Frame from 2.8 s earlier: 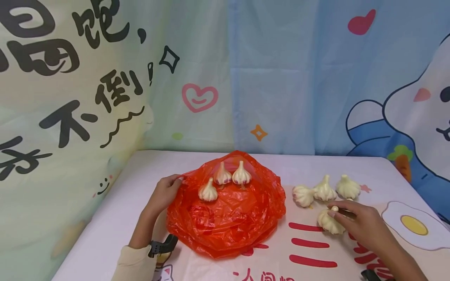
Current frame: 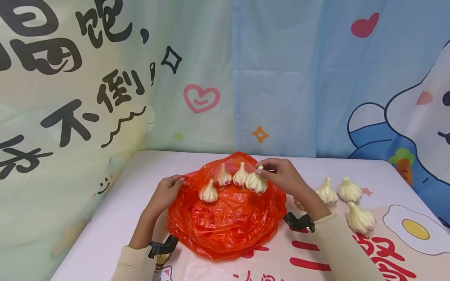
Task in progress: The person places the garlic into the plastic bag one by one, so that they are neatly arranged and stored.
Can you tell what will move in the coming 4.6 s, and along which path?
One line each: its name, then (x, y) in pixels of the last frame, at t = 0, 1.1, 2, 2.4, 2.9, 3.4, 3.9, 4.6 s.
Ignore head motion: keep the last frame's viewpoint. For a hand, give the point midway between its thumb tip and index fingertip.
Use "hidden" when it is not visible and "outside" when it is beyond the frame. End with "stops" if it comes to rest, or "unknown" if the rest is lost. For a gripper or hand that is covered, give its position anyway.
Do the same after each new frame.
white garlic bulb: (256, 182) (233, 185) (227, 190) stops
right hand: (261, 169) (238, 174) (231, 177) (233, 174) (240, 171) (251, 173) (272, 175) (310, 176)

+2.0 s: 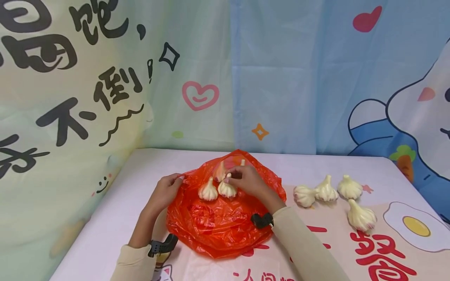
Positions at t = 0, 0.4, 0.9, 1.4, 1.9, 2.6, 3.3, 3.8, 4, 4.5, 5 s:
purple-tinged garlic bulb: (304, 196) (304, 196) (304, 196) (304, 196) (304, 196) (304, 196) (304, 196) (304, 197) (302, 199) (302, 196) (297, 187)
right hand: (231, 175) (233, 172) (239, 169) (251, 171) (272, 173) (310, 174) (316, 182) (310, 187) (311, 188) (311, 185) (308, 177)

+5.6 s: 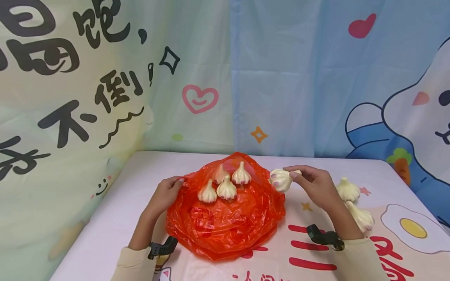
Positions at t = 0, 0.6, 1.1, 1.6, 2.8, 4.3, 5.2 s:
purple-tinged garlic bulb: (281, 180) (263, 185) (252, 185) (247, 189) (247, 195) stops
right hand: (292, 171) (270, 174) (258, 175) (253, 179) (251, 183) (309, 188) (353, 197)

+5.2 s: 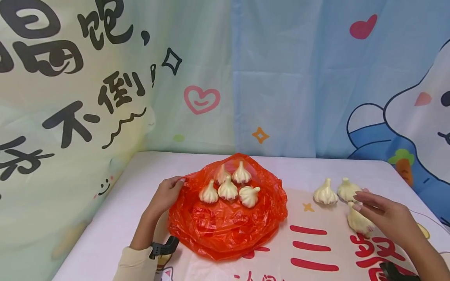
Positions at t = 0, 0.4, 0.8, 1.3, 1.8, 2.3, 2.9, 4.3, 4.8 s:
white garlic bulb: (359, 221) (360, 221) (362, 223) (354, 222) (343, 218) (325, 209) (305, 204) (253, 195) (238, 197)
right hand: (355, 198) (359, 206) (363, 208) (356, 205) (347, 201) (328, 193) (311, 189) (264, 181) (244, 182)

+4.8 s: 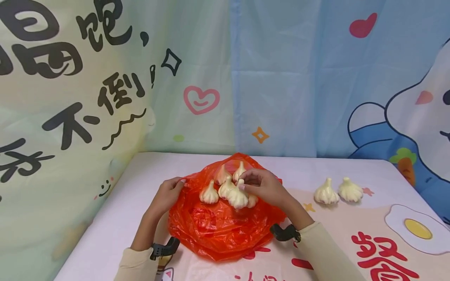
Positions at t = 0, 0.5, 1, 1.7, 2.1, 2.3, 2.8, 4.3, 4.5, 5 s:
white garlic bulb: (238, 197) (221, 201) (210, 213) stops
right hand: (245, 183) (229, 187) (217, 199) (214, 198) (214, 194) (219, 190) (234, 185) (323, 175) (333, 177) (336, 180)

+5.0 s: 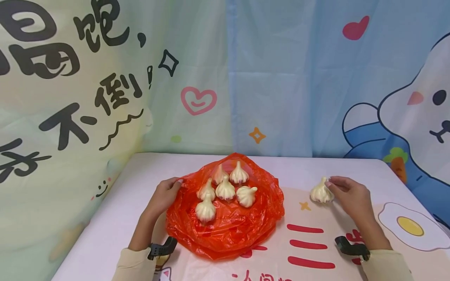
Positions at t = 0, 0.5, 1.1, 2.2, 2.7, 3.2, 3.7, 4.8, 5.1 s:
white garlic bulb: (322, 193) (321, 195) (318, 194) (298, 179) (279, 177) (256, 185) (241, 194) (223, 210) (221, 208)
right hand: (331, 179) (324, 179) (322, 179) (303, 165) (285, 164) (263, 174) (245, 182) (228, 197) (224, 197)

